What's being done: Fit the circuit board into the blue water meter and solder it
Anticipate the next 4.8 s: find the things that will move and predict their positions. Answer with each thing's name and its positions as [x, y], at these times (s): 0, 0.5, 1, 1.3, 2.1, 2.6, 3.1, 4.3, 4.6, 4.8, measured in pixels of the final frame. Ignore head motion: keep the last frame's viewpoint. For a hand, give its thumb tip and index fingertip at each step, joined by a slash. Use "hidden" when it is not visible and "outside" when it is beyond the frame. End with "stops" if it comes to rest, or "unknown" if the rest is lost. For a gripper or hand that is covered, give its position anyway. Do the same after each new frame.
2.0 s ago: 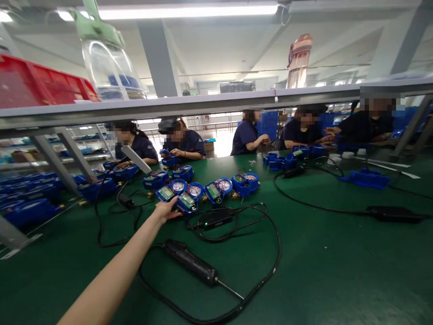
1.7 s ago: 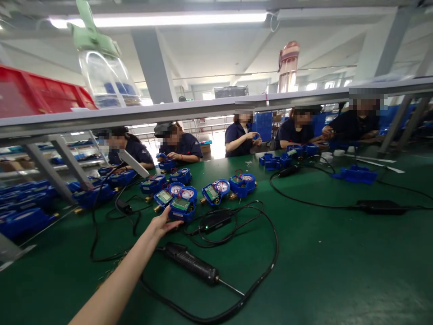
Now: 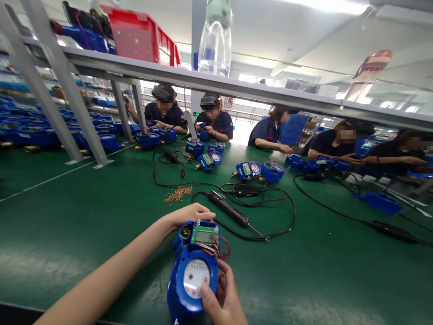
blue water meter: [195, 268] [185, 272] stops
LCD circuit board in blue holder: [206, 236] [192, 238] [196, 235] [195, 233] [209, 209] [218, 229] [217, 209] [212, 212] stops
left hand: [207, 206]/[206, 213] [177, 260]/[174, 228] [182, 249]/[180, 221] [181, 248]/[179, 221] [202, 210]/[202, 214] [211, 218]/[210, 224] [200, 218]/[200, 217] [197, 208]/[196, 219] stops
right hand: [207, 285]/[213, 262] [209, 253]/[212, 228] [209, 247]/[201, 220] [199, 250]/[198, 218] [211, 229]/[214, 205] [219, 230]/[216, 207] [214, 205]/[216, 198] [209, 209]/[214, 201] stops

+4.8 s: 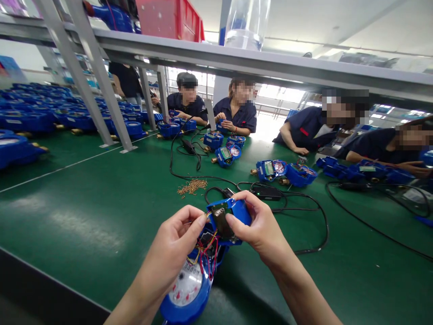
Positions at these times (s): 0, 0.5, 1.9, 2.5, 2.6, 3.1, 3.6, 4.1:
left hand: [210, 214]/[208, 225] [206, 216]/[206, 227] [204, 215]/[202, 227] [206, 216]/[205, 226] [208, 217]/[206, 225] [207, 216]/[204, 223] [201, 211]/[201, 219] [207, 208]/[202, 221]

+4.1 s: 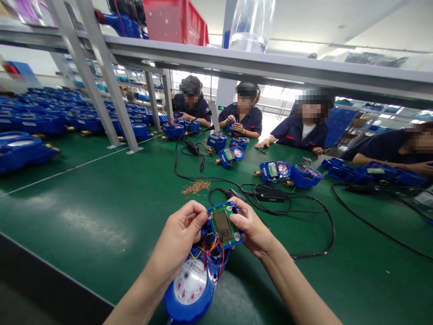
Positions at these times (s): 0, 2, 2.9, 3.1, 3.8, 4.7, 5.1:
LCD circuit board in blue holder: [225, 226] [226, 237] [226, 227] [230, 224] [231, 222] [231, 224] [223, 232]
left hand: [211, 209]/[206, 221] [211, 244]/[236, 195] [189, 216]/[186, 199] [216, 254]/[209, 228] [208, 263]/[212, 255] [209, 236]/[212, 244] [206, 231]/[207, 241]

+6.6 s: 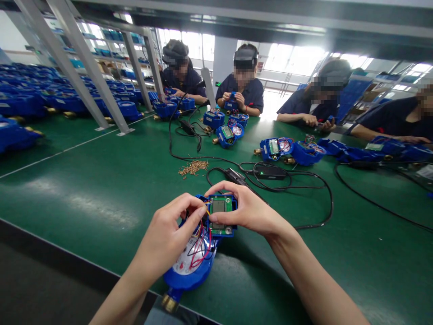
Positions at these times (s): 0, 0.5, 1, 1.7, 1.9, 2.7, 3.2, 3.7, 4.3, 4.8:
left hand: [206, 208]/[205, 216] [208, 207]/[204, 219] [208, 208]/[203, 221] [208, 208]/[203, 220] [208, 209]/[202, 222] [209, 209]/[203, 221] [208, 209]/[201, 224] stops

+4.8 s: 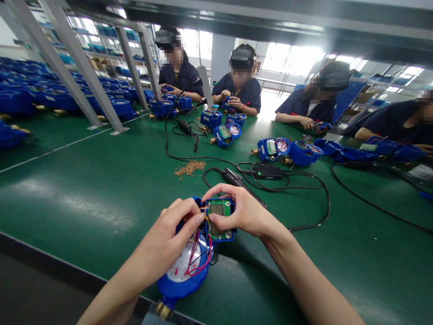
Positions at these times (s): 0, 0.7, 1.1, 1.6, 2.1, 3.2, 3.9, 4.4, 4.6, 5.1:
LCD circuit board in blue holder: [220, 219] [219, 219] [218, 218] [219, 218] [219, 217] [219, 217] [222, 219] [227, 223] [223, 210] [224, 205]
left hand: [203, 213]/[198, 229] [203, 212]/[202, 222] [203, 213]/[201, 223] [204, 212]/[201, 223] [205, 210]/[199, 223] [204, 210]/[199, 225] [204, 212]/[200, 226] [215, 221]/[236, 196] [211, 221]/[236, 192] [212, 230]/[238, 198]
right hand: [208, 222]/[203, 203] [207, 224]/[203, 203] [206, 222]/[204, 201] [207, 222]/[204, 201] [204, 220]/[202, 200] [207, 223]/[204, 201] [209, 230]/[208, 193] [209, 238]/[207, 175] [216, 228]/[210, 177] [235, 222]/[220, 170]

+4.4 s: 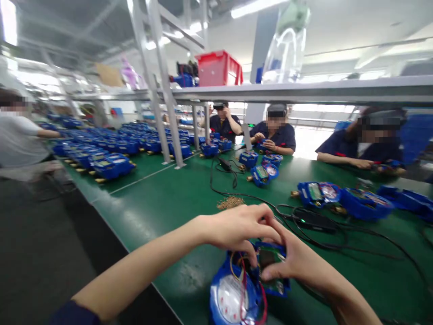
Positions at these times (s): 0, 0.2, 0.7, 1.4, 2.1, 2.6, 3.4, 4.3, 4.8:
LCD circuit board in blue holder: [272, 269] [266, 256] [266, 250] [247, 234] [249, 236] [251, 237] [250, 237] [252, 244] [252, 245]
left hand: [260, 264]/[280, 243] [257, 264]/[279, 239] [259, 273]/[281, 245] [246, 248]/[243, 217] [246, 247]/[242, 219] [248, 248]/[245, 221] [246, 247]/[244, 221] [248, 257]/[247, 226] [248, 258]/[248, 229]
right hand: [257, 280]/[250, 217] [261, 273]/[251, 218] [280, 271]/[259, 212] [272, 236]/[271, 238] [257, 248]/[250, 246] [259, 248]/[253, 250] [256, 248]/[252, 248] [254, 258]/[247, 255] [251, 264]/[248, 260]

